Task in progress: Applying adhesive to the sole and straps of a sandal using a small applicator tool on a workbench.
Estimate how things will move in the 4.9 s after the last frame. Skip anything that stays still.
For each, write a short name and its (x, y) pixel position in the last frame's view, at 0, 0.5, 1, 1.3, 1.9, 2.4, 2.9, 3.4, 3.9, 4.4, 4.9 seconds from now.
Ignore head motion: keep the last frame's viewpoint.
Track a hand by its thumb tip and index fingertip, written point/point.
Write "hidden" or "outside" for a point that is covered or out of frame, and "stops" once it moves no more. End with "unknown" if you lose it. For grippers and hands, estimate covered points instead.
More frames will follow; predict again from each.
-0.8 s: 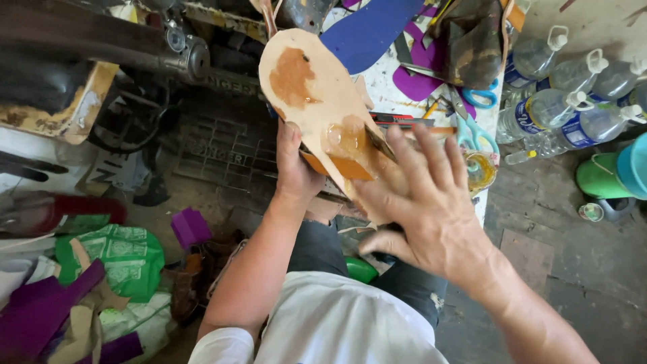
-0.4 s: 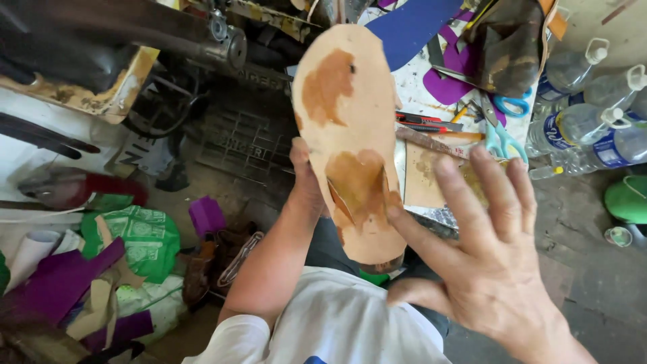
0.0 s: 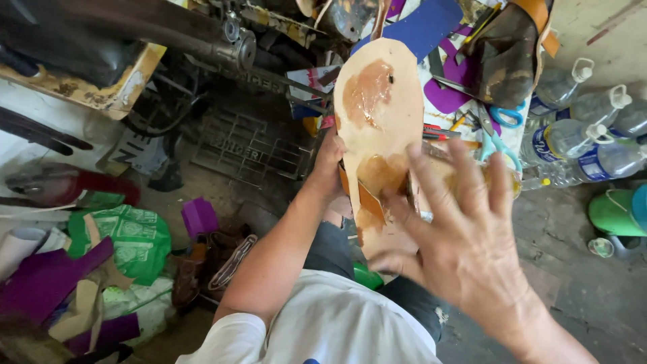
tan leather sandal on a shoe last: (381, 150) (383, 152) (382, 157) (385, 145) (388, 148) (385, 143) (388, 146) (382, 144) (390, 137) (380, 154) (386, 204)
left hand: (346, 148)/(365, 116) (346, 145)/(365, 118) (340, 131)/(376, 127) (342, 117)/(381, 112) (349, 124)/(374, 110) (348, 122)/(368, 115) (356, 139)/(367, 108) (347, 120)/(367, 106) (366, 122)/(358, 90) (344, 124)/(373, 115) (354, 167)/(396, 143)
right hand: (364, 273)/(392, 194) (373, 257)/(374, 187) (356, 250)/(358, 178) (361, 283)/(370, 212) (372, 271)/(403, 194) (404, 283)/(418, 227) (380, 242)/(400, 166) (422, 254)/(437, 196) (417, 241)/(441, 196) (448, 290)/(441, 249) (431, 200)/(434, 144)

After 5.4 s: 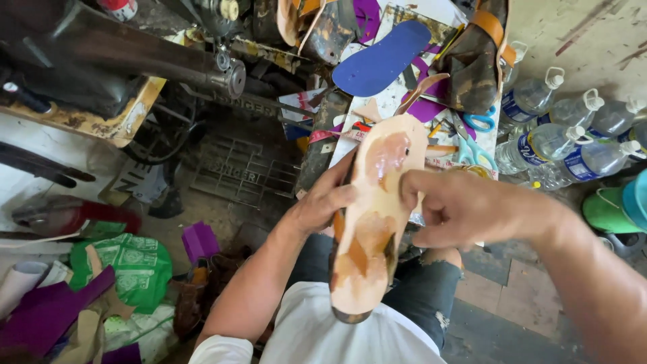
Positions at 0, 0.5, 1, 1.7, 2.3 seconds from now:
tan leather sandal on a shoe last: (375, 212) (364, 204) (369, 212) (355, 207) (363, 176)
left hand: (355, 188)/(379, 147) (331, 168)/(371, 159) (345, 185)/(373, 150) (328, 174)/(361, 153) (341, 122)/(366, 116)
right hand: (419, 235)/(414, 211) (406, 211)/(396, 146) (422, 215)/(414, 189) (403, 219)/(394, 192) (425, 229)/(423, 190)

